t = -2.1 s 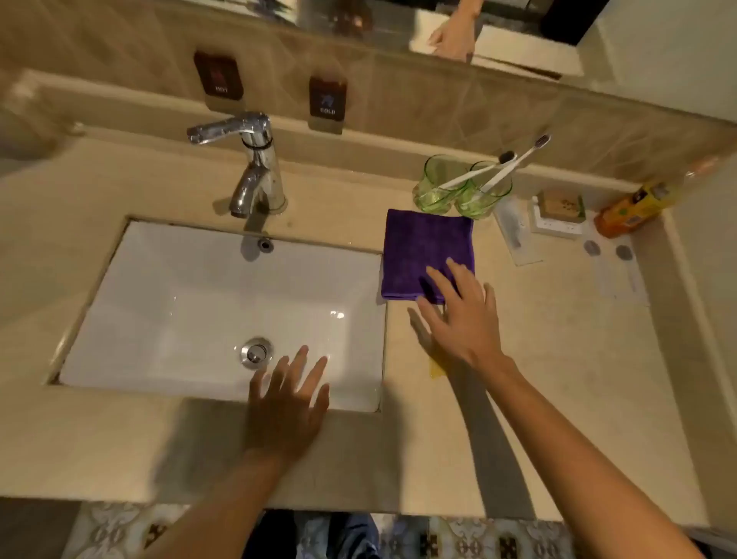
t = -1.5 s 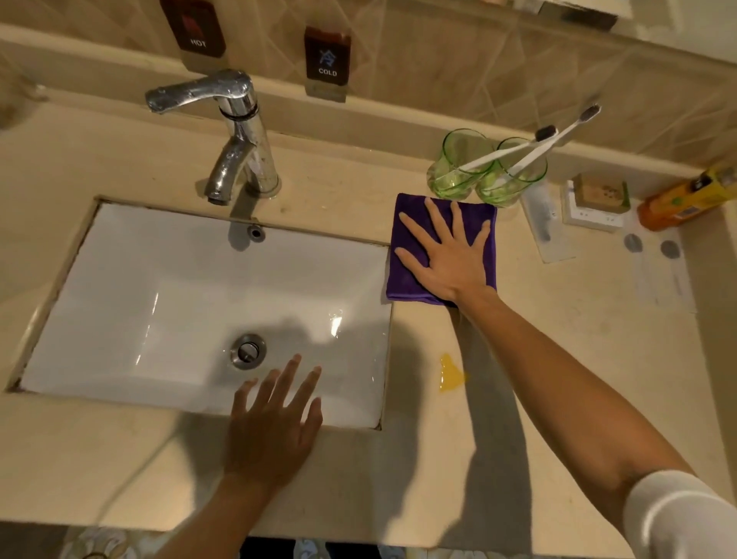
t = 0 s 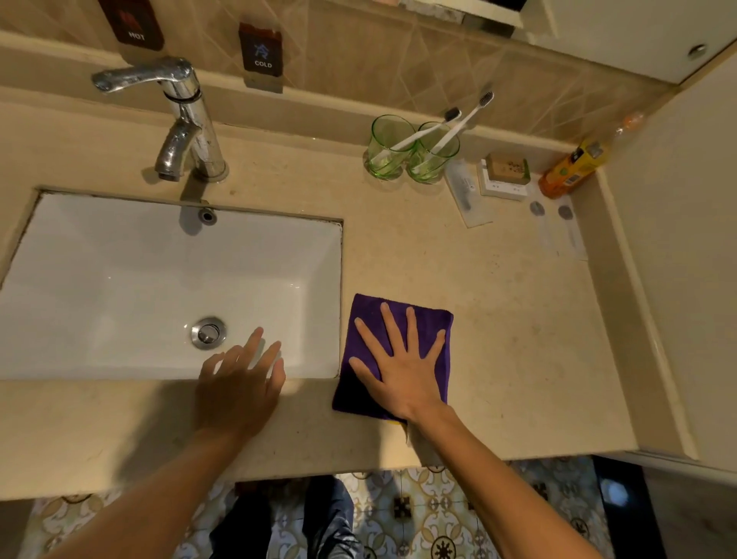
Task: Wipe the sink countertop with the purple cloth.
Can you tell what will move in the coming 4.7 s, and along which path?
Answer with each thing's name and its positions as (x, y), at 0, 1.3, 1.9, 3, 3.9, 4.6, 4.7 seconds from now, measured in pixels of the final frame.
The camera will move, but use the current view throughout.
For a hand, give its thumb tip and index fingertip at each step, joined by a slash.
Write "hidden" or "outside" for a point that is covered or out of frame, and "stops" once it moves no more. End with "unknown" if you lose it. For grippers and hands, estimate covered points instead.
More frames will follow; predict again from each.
purple cloth: (394, 357) (400, 249) (469, 399) (349, 431) outside outside outside
left hand: (273, 368)/(272, 355) (276, 363)/(269, 361) (276, 364)/(273, 360) outside/(21, 340) outside outside outside
right hand: (355, 359)/(363, 318) (362, 254)/(361, 222) (427, 412)/(421, 370) (313, 441)/(322, 395) outside outside outside

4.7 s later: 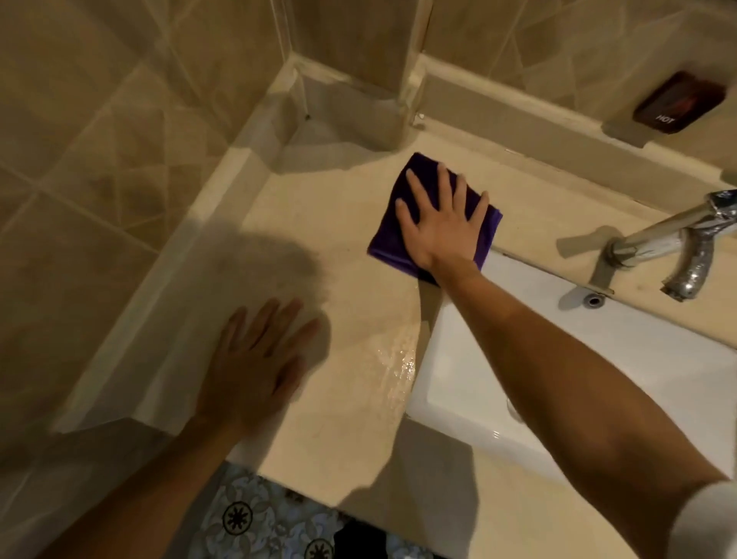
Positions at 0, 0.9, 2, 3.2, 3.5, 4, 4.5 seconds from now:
purple cloth: (434, 219) (379, 432) (392, 490) (384, 331) (378, 345) (453, 178) (517, 206)
right hand: (403, 201)/(416, 174) (328, 427)/(334, 378) (336, 500)/(335, 450) (342, 326)/(354, 284) (336, 336)/(347, 293) (419, 160)/(433, 133) (483, 192)/(489, 164)

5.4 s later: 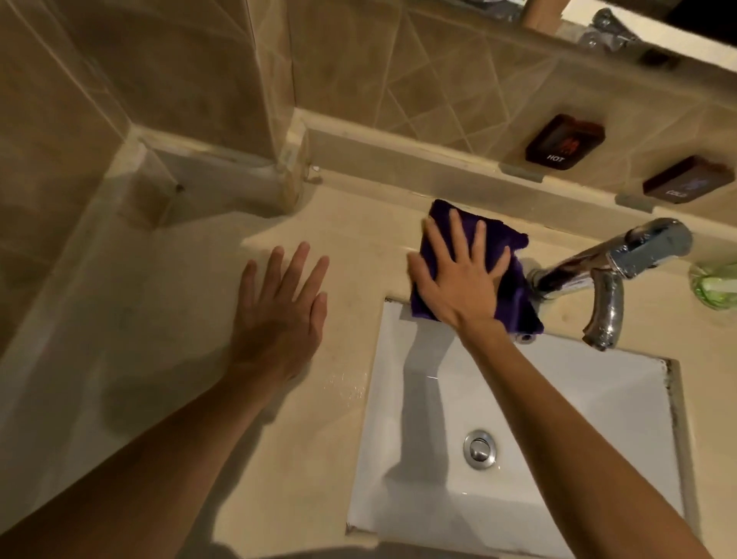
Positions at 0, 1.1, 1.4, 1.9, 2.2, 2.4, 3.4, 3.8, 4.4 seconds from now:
purple cloth: (473, 267) (415, 259) (383, 246) (488, 270) (469, 274) (483, 271) (638, 338) (629, 315) (657, 318)
left hand: (316, 296)/(318, 258) (319, 295)/(316, 256) (316, 297)/(310, 261) (319, 298)/(317, 260) (321, 298)/(319, 260) (321, 299)/(319, 261) (311, 289)/(309, 255) (487, 276)/(485, 252) (511, 275)/(512, 245)
right hand: (417, 253)/(431, 219) (375, 243)/(388, 210) (334, 233)/(343, 195) (446, 250)/(463, 219) (432, 256)/(440, 222) (444, 250)/(457, 216) (637, 324)/(627, 295) (605, 289)/(604, 262) (639, 297)/(636, 271)

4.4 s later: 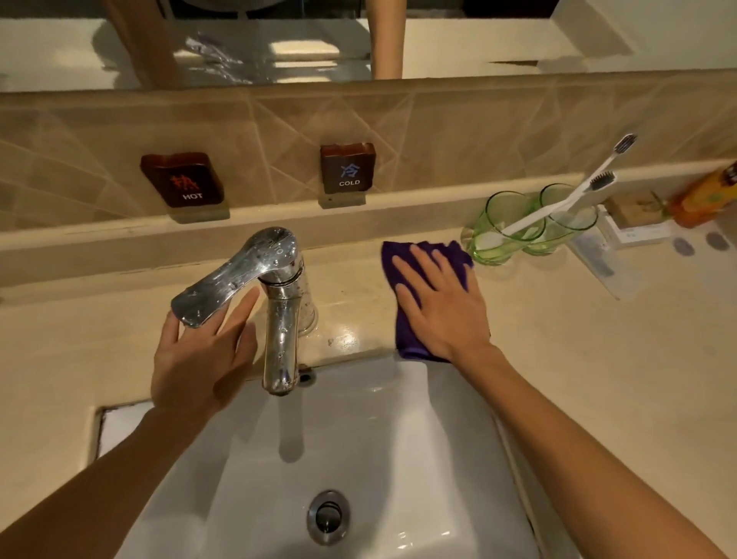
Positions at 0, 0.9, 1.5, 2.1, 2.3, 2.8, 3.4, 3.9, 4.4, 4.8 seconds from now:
purple cloth: (433, 300) (419, 294) (587, 484) (522, 355) (518, 344) (635, 548) (521, 334) (581, 463) (579, 465) (592, 485)
left hand: (244, 322)/(240, 288) (265, 342)/(252, 289) (263, 339)/(250, 290) (265, 343)/(249, 294) (260, 343)/(249, 293) (267, 345)/(252, 291) (265, 342)/(249, 289) (260, 345)/(248, 298) (216, 386)/(221, 367) (135, 516)/(142, 453)
right hand: (402, 287)/(400, 259) (391, 287)/(385, 257) (573, 497)/(550, 435) (481, 341)/(475, 306) (478, 334)/(473, 300) (600, 554)/(576, 495) (479, 330)/(474, 296) (538, 482)/(526, 427) (551, 470)/(528, 428) (542, 454)/(533, 446)

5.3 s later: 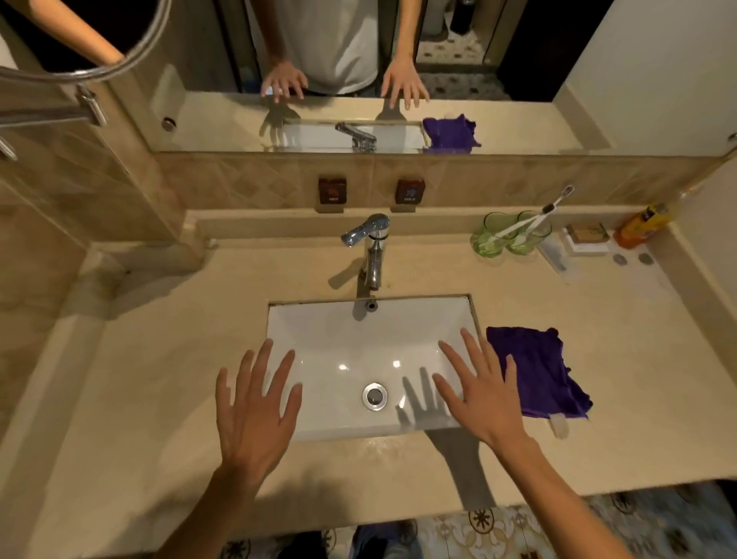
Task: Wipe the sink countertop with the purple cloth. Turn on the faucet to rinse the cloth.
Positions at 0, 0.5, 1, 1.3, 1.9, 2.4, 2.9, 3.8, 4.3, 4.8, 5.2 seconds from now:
left hand: (294, 385)/(285, 354) (280, 378)/(273, 355) (278, 360)/(273, 341) (278, 364)/(271, 340) (277, 363)/(271, 336) (277, 363)/(271, 336) (276, 362)/(270, 337) (277, 337)/(275, 325) (306, 385)/(303, 347) (402, 388)/(392, 353) (482, 380)/(464, 349)
right hand: (440, 376)/(444, 342) (405, 379)/(414, 349) (369, 342)/(377, 313) (379, 327)/(386, 302) (339, 249)/(344, 222) (353, 230)/(349, 214) (354, 227)/(355, 208) (395, 325)/(404, 310) (378, 390)/(395, 354) (471, 393)/(481, 361) (549, 381)/(554, 352)

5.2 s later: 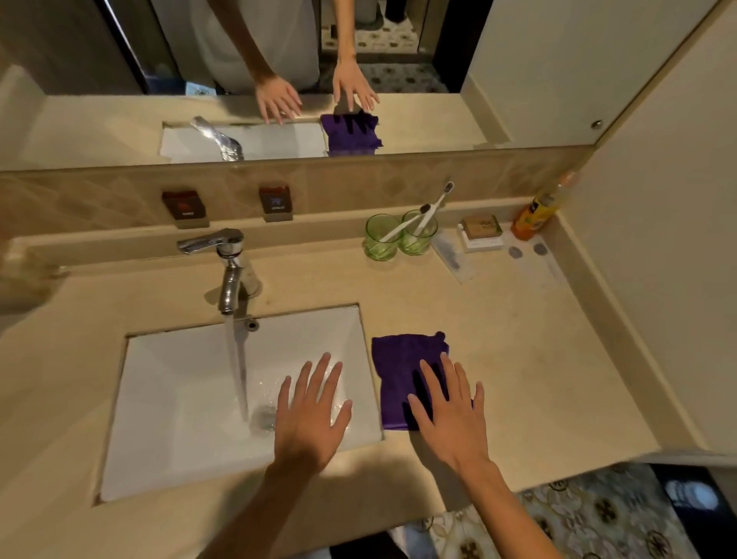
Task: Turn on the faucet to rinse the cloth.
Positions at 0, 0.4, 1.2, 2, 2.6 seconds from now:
purple cloth: (412, 379) (412, 379) (417, 380) (378, 390) (242, 395)
left hand: (347, 402)/(335, 368) (390, 379)/(366, 373) (389, 373)/(386, 383) (343, 370)/(342, 374) (211, 382)/(220, 381)
right hand: (416, 396)/(426, 362) (437, 371)/(453, 354) (428, 370)/(444, 378) (400, 367)/(405, 364) (262, 378)/(273, 363)

